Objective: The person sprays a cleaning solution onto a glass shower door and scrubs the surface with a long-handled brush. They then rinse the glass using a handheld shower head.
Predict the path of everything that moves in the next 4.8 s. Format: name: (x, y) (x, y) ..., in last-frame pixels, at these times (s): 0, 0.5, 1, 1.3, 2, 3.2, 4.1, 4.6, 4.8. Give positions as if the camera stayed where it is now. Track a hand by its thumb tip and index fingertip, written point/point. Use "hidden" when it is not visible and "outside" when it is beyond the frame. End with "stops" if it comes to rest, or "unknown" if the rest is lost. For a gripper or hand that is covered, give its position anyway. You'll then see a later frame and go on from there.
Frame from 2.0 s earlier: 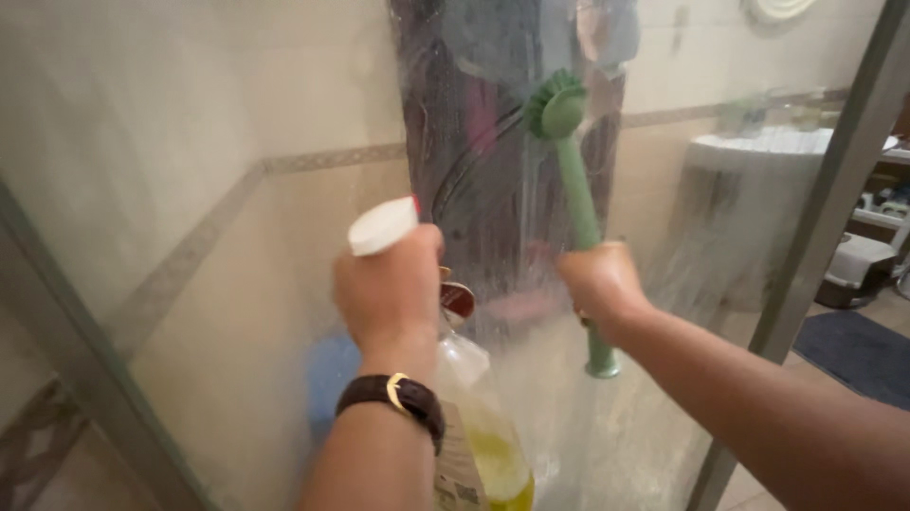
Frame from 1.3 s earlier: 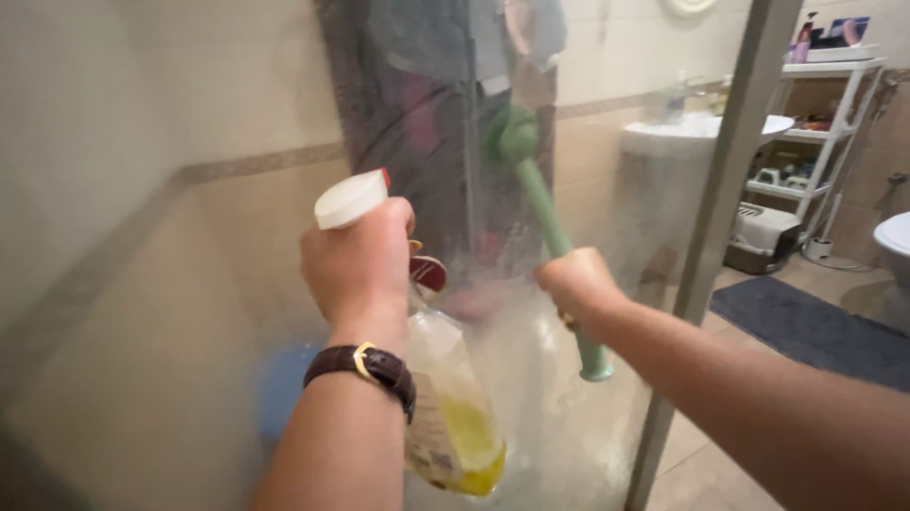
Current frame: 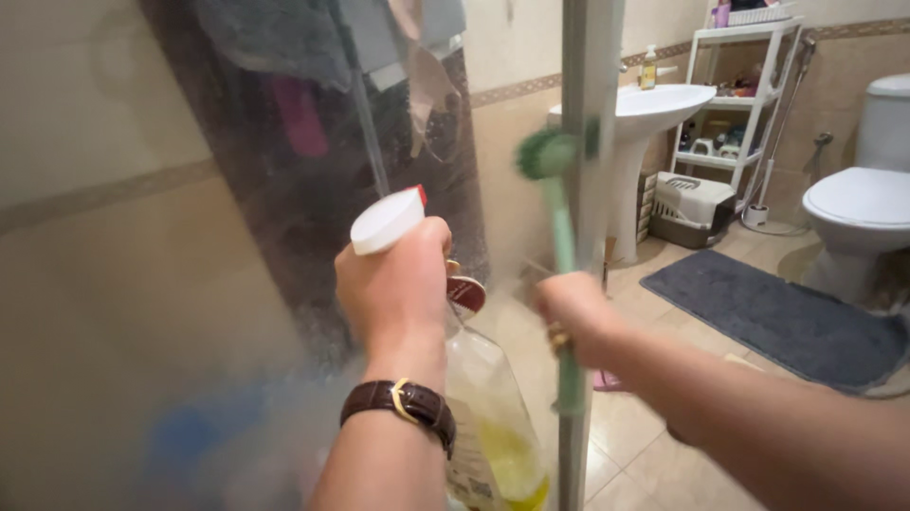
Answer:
clear spray bottle with yellow liquid: (466, 376) (455, 363) (459, 324) (459, 330) (403, 323) (363, 326) (428, 325) (427, 326) (434, 341)
green long-handled scrub brush: (564, 263) (525, 302) (563, 189) (480, 178) (439, 149) (479, 152) (501, 301) (546, 317) (582, 259)
left hand: (429, 230)/(424, 232) (427, 222)/(420, 218) (425, 191)/(423, 193) (426, 192)/(424, 187) (353, 163)/(350, 160) (293, 164)/(292, 164) (377, 184)/(376, 186) (374, 194)/(370, 191) (379, 205)/(375, 203)
right hand: (537, 305)/(540, 309) (530, 335)/(541, 342) (544, 226)/(546, 234) (499, 218)/(506, 226) (446, 205)/(463, 216) (474, 206)/(477, 220) (519, 324)/(524, 318) (542, 339)/(549, 345) (556, 296)/(558, 303)

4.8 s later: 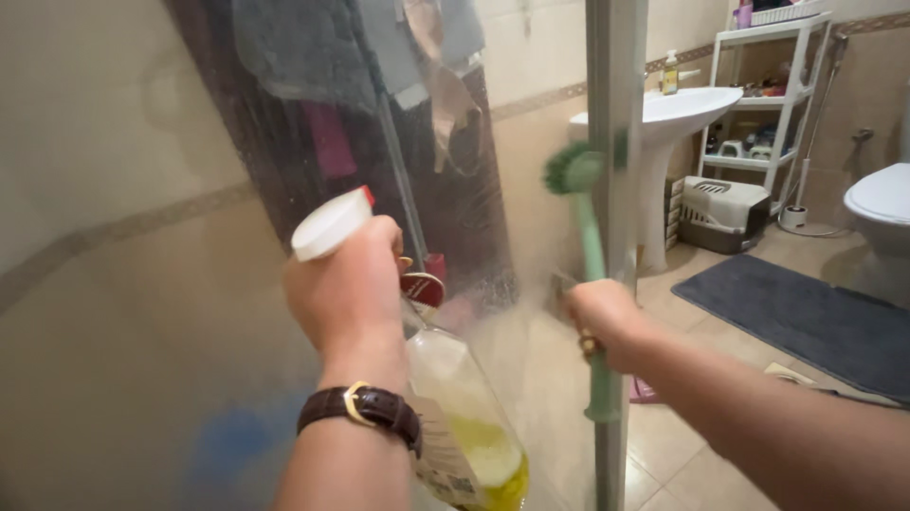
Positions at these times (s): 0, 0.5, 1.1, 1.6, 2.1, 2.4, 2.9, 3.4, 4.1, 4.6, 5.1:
clear spray bottle with yellow liquid: (438, 366) (422, 377) (379, 364) (273, 393) (115, 468) (79, 494) (72, 505) (86, 501) outside outside outside
green long-handled scrub brush: (594, 274) (580, 242) (538, 348) (445, 295) (373, 312) (309, 364) (357, 357) (403, 292) (287, 398) (371, 450) (400, 398)
left hand: (380, 232)/(376, 230) (374, 242)/(373, 246) (323, 234)/(324, 239) (193, 258)/(198, 261) (1, 317)/(21, 320) outside outside outside/(20, 358) outside outside outside/(32, 397)
right hand: (569, 313)/(572, 320) (566, 290)/(570, 302) (532, 372)/(544, 380) (441, 328)/(451, 342) (377, 358)/(401, 351) (320, 395)/(320, 370) (357, 390)/(374, 393) (386, 335)/(395, 343) (297, 449)/(322, 450) (363, 485)/(388, 469) (391, 438)/(417, 436)

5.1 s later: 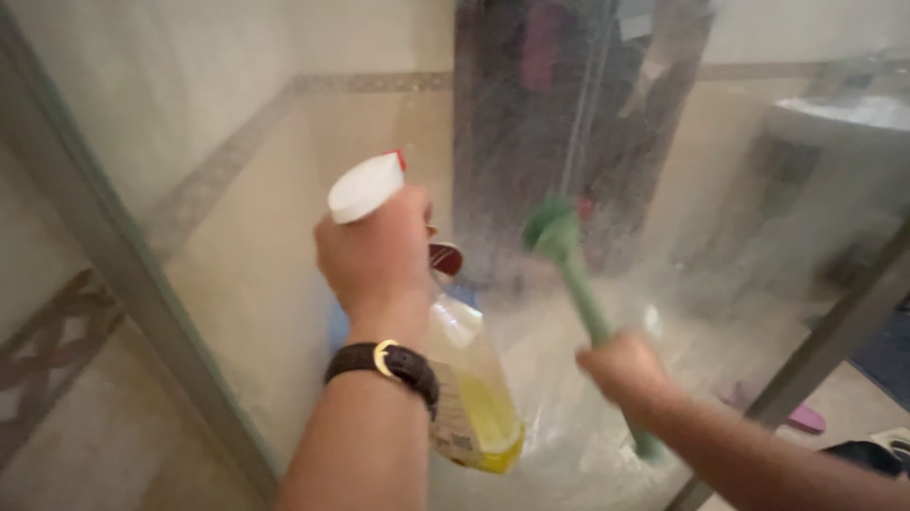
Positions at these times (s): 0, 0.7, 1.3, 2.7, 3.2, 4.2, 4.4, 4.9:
clear spray bottle with yellow liquid: (452, 332) (415, 341) (334, 344) (414, 360) (480, 335) (543, 312) (567, 307) (577, 317)
green long-handled scrub brush: (596, 325) (485, 249) (420, 218) (505, 136) (583, 137) (646, 168) (642, 274) (676, 175)
left hand: (413, 201)/(414, 210) (371, 205)/(372, 211) (268, 195)/(271, 194) (364, 218)/(365, 215) (440, 200)/(440, 209) (519, 184)/(513, 187) (553, 181)/(542, 182) (574, 184)/(563, 185)
right hand: (580, 356)/(599, 364) (500, 288)/(509, 282) (418, 265)/(430, 278) (500, 206)/(506, 221) (557, 202)/(564, 220) (611, 229)/(620, 243) (616, 305)/(619, 312) (636, 241)/(638, 254)

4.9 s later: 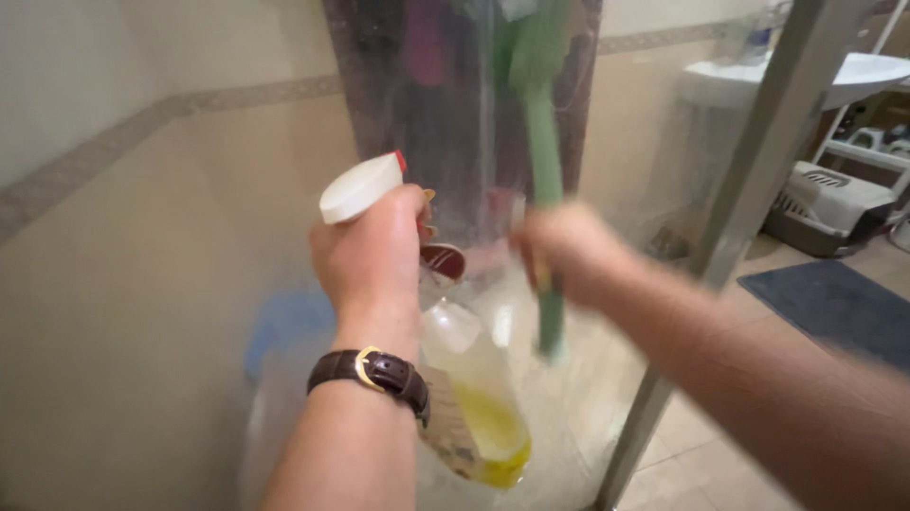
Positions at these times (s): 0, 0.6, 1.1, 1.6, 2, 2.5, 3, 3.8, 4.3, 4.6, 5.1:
clear spray bottle with yellow liquid: (445, 338) (379, 350) (226, 364) (133, 435) (127, 447) (134, 451) (37, 503) (159, 409) (285, 376) (335, 331) (339, 320)
green long-handled scrub brush: (546, 170) (411, 192) (317, 267) (256, 308) (197, 308) (157, 295) (127, 320) (307, 165) (356, 26) (415, 214) (345, 102)
left hand: (416, 195)/(411, 197) (328, 198)/(326, 197) (133, 206)/(131, 194) (32, 255)/(44, 235) (43, 253)/(14, 238) (45, 235)/(28, 250) outside (60, 239)/(74, 222) (238, 220)/(239, 197) (279, 168)/(285, 157) (274, 170)/(277, 164)
right hand: (520, 242)/(525, 255) (441, 294)/(445, 296) (321, 325)/(325, 325) (243, 350)/(259, 356) (168, 361)/(204, 370) (129, 313)/(155, 347) (114, 337)/(169, 351) (297, 192)/(325, 210) outside/(350, 41) (400, 171)/(412, 243) (332, 85)/(377, 176)

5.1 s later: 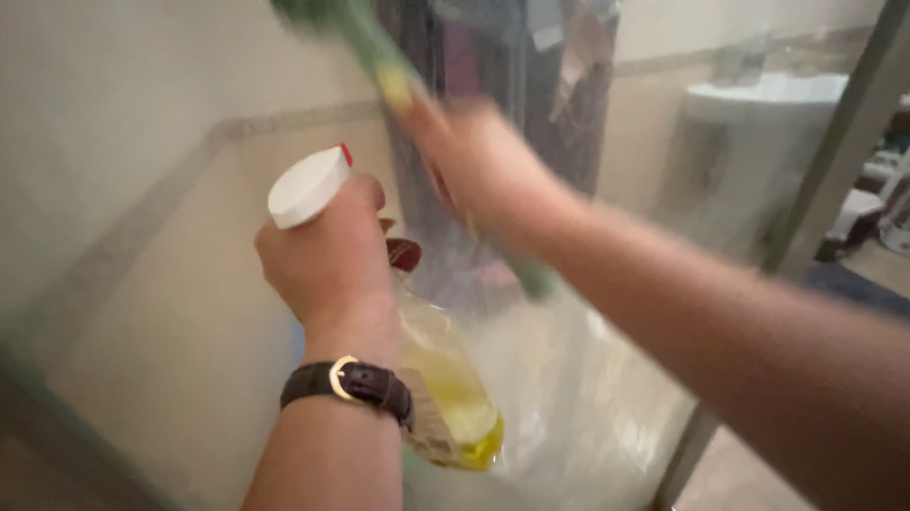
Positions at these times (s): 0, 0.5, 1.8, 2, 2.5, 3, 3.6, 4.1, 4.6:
clear spray bottle with yellow liquid: (419, 329) (383, 349) (501, 346) (525, 331) (555, 365) (646, 377) (670, 416) (707, 422) (814, 508)
green long-handled scrub brush: (419, 121) (419, 57) (556, 180) (572, 321) (616, 391) (704, 343) (719, 313) (737, 431) (833, 413)
left hand: (363, 187)/(360, 181) (324, 202)/(318, 190) (471, 221)/(459, 214) (490, 211)/(481, 208) (525, 258)/(515, 250) (627, 279)/(623, 272) (661, 311)/(647, 290) (699, 320)/(697, 320) (831, 390)/(817, 366)
right hand: (409, 105)/(445, 190) outside/(426, 98) (571, 173)/(568, 238) (560, 301)/(565, 354) (605, 366)/(612, 410) (716, 321)/(693, 365) (738, 307)/(701, 355) (752, 366)/(730, 422) (846, 364)/(817, 422)

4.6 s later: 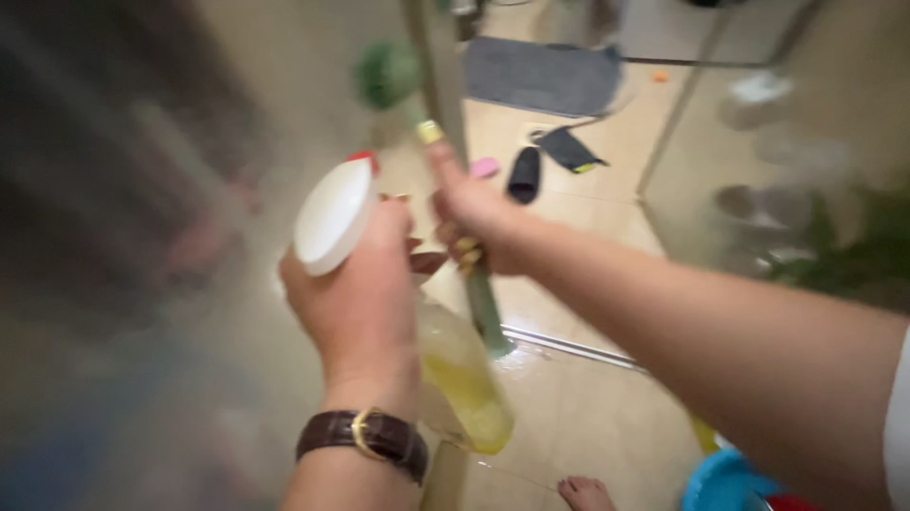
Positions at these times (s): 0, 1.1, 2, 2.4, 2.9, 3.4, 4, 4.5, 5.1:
clear spray bottle with yellow liquid: (437, 338) outside outside outside outside outside outside hidden hidden
green long-handled scrub brush: (448, 199) outside outside outside outside outside outside hidden hidden
chrome handheld shower head: hidden hidden outside outside outside outside (572, 287) hidden hidden
left hand: (388, 201)/(377, 174) outside outside outside outside outside (299, 459)/(277, 390) unknown
right hand: (434, 144)/(442, 215) outside outside outside outside outside (703, 428)/(667, 311) unknown

